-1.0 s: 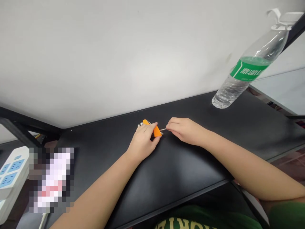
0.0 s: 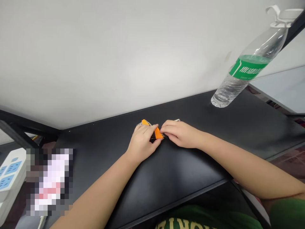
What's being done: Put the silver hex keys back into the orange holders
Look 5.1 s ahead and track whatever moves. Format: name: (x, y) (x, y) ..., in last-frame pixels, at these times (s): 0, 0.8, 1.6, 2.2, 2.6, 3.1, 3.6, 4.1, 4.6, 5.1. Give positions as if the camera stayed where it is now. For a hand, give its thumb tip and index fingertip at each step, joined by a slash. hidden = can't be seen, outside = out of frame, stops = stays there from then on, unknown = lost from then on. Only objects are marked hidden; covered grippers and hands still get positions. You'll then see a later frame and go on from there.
silver hex key: hidden (173, 129) (164, 131) (163, 134) hidden hidden hidden hidden hidden hidden
silver hex key: hidden hidden hidden hidden hidden (173, 122) (167, 129) (164, 131) (164, 128) (163, 128)
right hand: (168, 133)/(161, 136) (179, 128)/(179, 130) (173, 129)/(169, 133) (166, 131)/(164, 134) (170, 124)/(168, 125) (178, 120)/(178, 124) (174, 130)/(174, 132) (171, 129)/(171, 133) (170, 128)/(168, 133) (170, 127)/(166, 131)

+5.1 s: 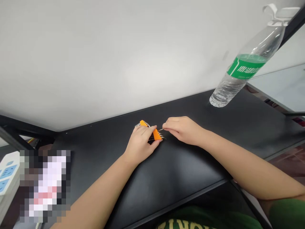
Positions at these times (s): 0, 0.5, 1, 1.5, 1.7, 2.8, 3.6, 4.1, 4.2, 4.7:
orange hex key holder: (157, 135) (158, 136) (158, 137) (158, 136) (158, 136) (156, 134) (157, 135) (160, 140) (161, 140) (158, 136)
silver hex key: hidden hidden hidden (174, 121) (173, 121) (162, 128) (160, 131) (162, 134) (162, 135) hidden
left hand: (158, 138)/(158, 127) (160, 140)/(159, 128) (162, 141)/(160, 129) (160, 139)/(159, 128) (160, 139)/(159, 128) (158, 136)/(157, 126) (159, 138)/(160, 128) (163, 143)/(162, 133) (163, 143)/(163, 134) (160, 139)/(160, 129)
right hand: (168, 128)/(164, 132) (167, 132)/(164, 136) (159, 134)/(162, 134) (179, 119)/(177, 119) (179, 120)/(178, 122) (169, 129)/(166, 131) (168, 130)/(162, 135) (164, 134)/(162, 134) (162, 135)/(164, 134) (177, 122)/(176, 121)

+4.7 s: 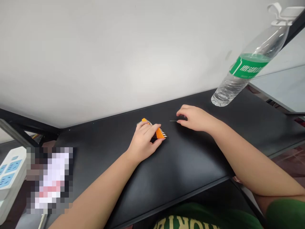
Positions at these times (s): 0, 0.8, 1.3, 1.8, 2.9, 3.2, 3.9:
silver hex key: (173, 121) (167, 122) (165, 124) stops
right hand: (178, 121)/(178, 119) (176, 123)/(177, 124) (174, 123)/(174, 126) stops

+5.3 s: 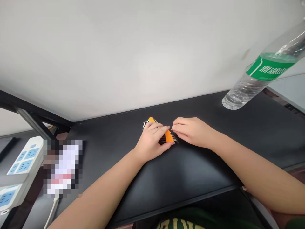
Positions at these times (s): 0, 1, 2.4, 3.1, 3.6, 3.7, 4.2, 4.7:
orange hex key holder: (169, 137) (184, 110) (191, 108) stops
orange hex key holder: (152, 120) (153, 123) (161, 127) (162, 128) (161, 127) stops
bunch of large silver hex keys: hidden hidden (171, 124) (170, 126) (174, 121) (174, 121) (176, 123) (178, 126)
left hand: (172, 141)/(172, 129) (159, 127)/(154, 114) (161, 129)/(163, 115) (163, 131)/(164, 117) (163, 131)/(161, 116) (162, 131)/(162, 117) (158, 128)/(160, 116) (159, 129)/(162, 116)
right hand: (177, 130)/(177, 134) (182, 112)/(184, 115) (163, 129)/(168, 132) (165, 131)/(169, 130) (168, 124)/(172, 124) (167, 125)/(171, 125) (173, 120)/(179, 125) (179, 117)/(187, 123)

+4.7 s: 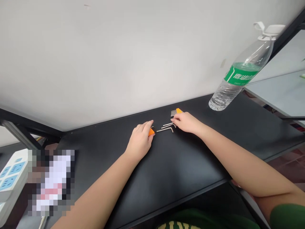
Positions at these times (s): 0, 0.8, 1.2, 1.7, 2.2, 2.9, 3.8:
orange hex key holder: (152, 132) (156, 132) (160, 137) (159, 135) (158, 133) (154, 131) (154, 132)
bunch of small silver hex keys: hidden hidden (161, 130) (161, 129) (160, 127) (167, 126) (166, 130)
left hand: (152, 133)/(154, 121) (157, 135)/(157, 121) (160, 138)/(162, 125) (160, 138)/(161, 126) (159, 136)/(158, 125) stops
right hand: (171, 121)/(178, 126) (161, 131)/(159, 129) (158, 132)/(162, 135) (161, 130)/(166, 134) (159, 127)/(163, 133) (171, 122)/(177, 128) (167, 135)/(167, 133)

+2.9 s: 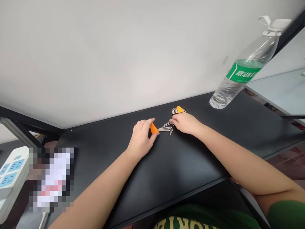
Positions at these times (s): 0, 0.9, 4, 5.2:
orange hex key holder: (154, 129) (155, 129) (149, 134) (143, 133)
right hand: (171, 120)/(177, 125) (167, 133)/(167, 130) (181, 117)/(176, 112) (176, 121)/(170, 123)

